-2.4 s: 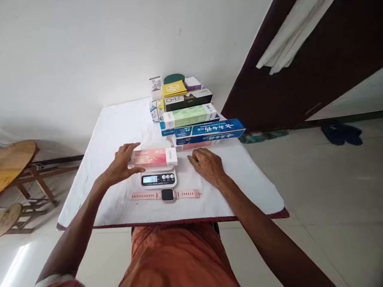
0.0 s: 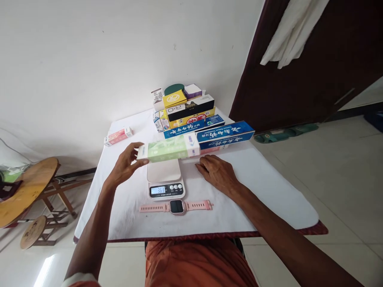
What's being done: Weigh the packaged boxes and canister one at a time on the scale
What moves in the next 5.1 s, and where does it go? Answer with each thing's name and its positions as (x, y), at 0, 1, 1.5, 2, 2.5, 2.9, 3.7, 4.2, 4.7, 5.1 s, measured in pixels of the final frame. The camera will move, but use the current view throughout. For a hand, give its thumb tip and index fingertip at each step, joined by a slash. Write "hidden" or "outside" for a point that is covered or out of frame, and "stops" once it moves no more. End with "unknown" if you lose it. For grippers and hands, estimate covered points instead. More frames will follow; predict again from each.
light green toothpaste box: (169, 148) (142, 161) (117, 131) stops
blue toothpaste box: (221, 136) (221, 136) (221, 136) (221, 136) (221, 136) (219, 133) (224, 141) (166, 164) (162, 168) (114, 135)
left hand: (147, 159)/(143, 147) (136, 169)/(134, 158) (115, 138)/(114, 132) (114, 137)/(114, 130) (175, 138)/(173, 128) (201, 145)/(196, 131) (207, 148)/(217, 135) (153, 174)/(155, 161) (154, 180)/(155, 165) (111, 145)/(108, 135)

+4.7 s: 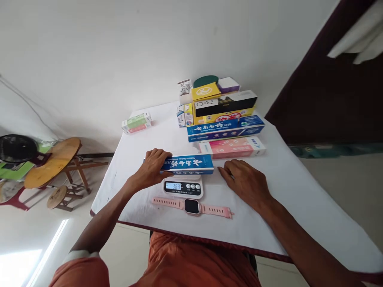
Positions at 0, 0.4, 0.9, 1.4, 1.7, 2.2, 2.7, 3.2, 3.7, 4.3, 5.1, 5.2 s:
blue toothpaste box: (181, 164) (135, 123) (136, 113) (138, 113) (134, 114) stops
pink toothpaste box: (232, 148) (232, 148) (232, 148) (232, 148) (232, 148) (235, 145) (245, 146) (191, 163) (180, 163) (137, 134) (139, 132) (139, 132)
left hand: (171, 175)/(174, 160) (130, 133)/(129, 123) (132, 120)/(131, 114) (135, 119)/(131, 106) (179, 123)/(176, 111) (220, 155)/(215, 144) (238, 155)/(225, 144) (177, 174)/(177, 159) (170, 173)/(170, 158) (133, 140)/(133, 133) (205, 133)/(204, 123) (213, 135)/(211, 123)
right hand: (220, 167)/(226, 175) (221, 166)/(227, 175) (222, 164)/(227, 172) (222, 164)/(227, 172) (222, 164)/(225, 172) (222, 165)/(221, 167) (225, 167)/(224, 170) (226, 167)/(227, 174) (223, 168)/(230, 178) (223, 167)/(230, 177) (224, 165)/(226, 173) (225, 166)/(226, 172)

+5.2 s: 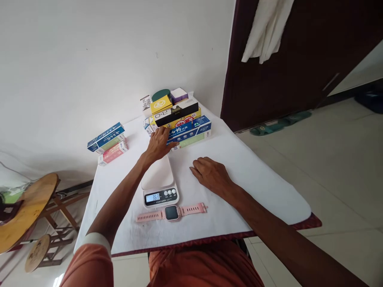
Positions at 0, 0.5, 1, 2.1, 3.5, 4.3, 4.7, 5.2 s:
blue toothpaste box: (184, 132) (186, 126) (155, 172) (106, 149) stops
light green toothpaste box: (191, 140) (191, 140) (191, 140) (191, 140) (194, 135) (192, 134) (157, 173) (129, 157)
left hand: (176, 141)/(172, 131) (177, 140)/(171, 128) (146, 183)/(144, 170) (109, 154)/(106, 146) (188, 147)/(185, 138) (178, 148)/(177, 136) (149, 186)/(147, 172) (122, 170)/(119, 157)

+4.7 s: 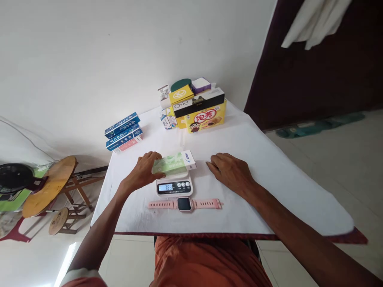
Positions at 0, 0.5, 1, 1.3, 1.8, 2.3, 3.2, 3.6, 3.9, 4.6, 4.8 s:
light green toothpaste box: (172, 163) (145, 146) (126, 129) (124, 131) stops
long black and white box: (199, 103) (199, 103) (199, 103) (199, 103) (201, 100) (203, 102) (173, 168) (163, 162) (119, 127) stops
left hand: (163, 175)/(163, 162) (138, 158)/(136, 145) (122, 138)/(121, 131) (150, 134)/(150, 124) (200, 109)/(190, 97) (197, 112)/(199, 96) (164, 178)/(167, 160) (155, 169)/(154, 159) (117, 132)/(116, 126) (162, 120)/(156, 105) (190, 109)/(183, 102)

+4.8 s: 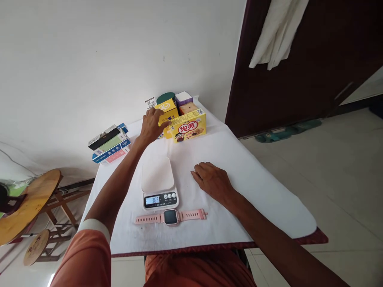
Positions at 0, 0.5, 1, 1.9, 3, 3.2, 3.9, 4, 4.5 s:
yellow snack box with red logo: (188, 127) (190, 127) (162, 152) (118, 160) (105, 159) stops
tall yellow WATER box: (168, 112) (168, 112) (168, 112) (168, 112) (168, 112) (170, 118) (161, 127) (152, 145) (142, 165)
left hand: (172, 122)/(166, 115) (187, 131)/(184, 122) (155, 157)/(149, 145) (110, 168)/(105, 156) (166, 125)/(154, 105) (173, 122)/(162, 106) (157, 138)/(147, 112) (147, 155)/(136, 127) (143, 176)/(132, 141)

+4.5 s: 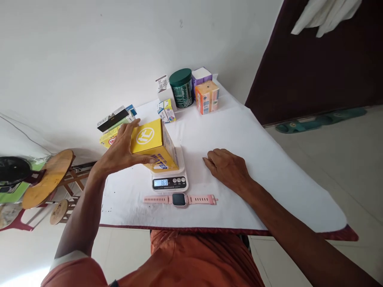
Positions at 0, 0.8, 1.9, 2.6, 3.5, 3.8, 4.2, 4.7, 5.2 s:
tall yellow WATER box: (155, 146) (133, 115) (134, 125) stops
small white and blue carton: (163, 112) (163, 112) (163, 112) (164, 113) (159, 152) (158, 153) (124, 152) (125, 141) (126, 141)
left hand: (154, 158)/(143, 121) (135, 116)/(126, 100) (151, 119)/(141, 95) (172, 120)/(165, 102) (162, 159)/(159, 142) (162, 159)/(157, 142) (126, 150)/(117, 145) (131, 139)/(118, 139) (132, 147)/(127, 148)

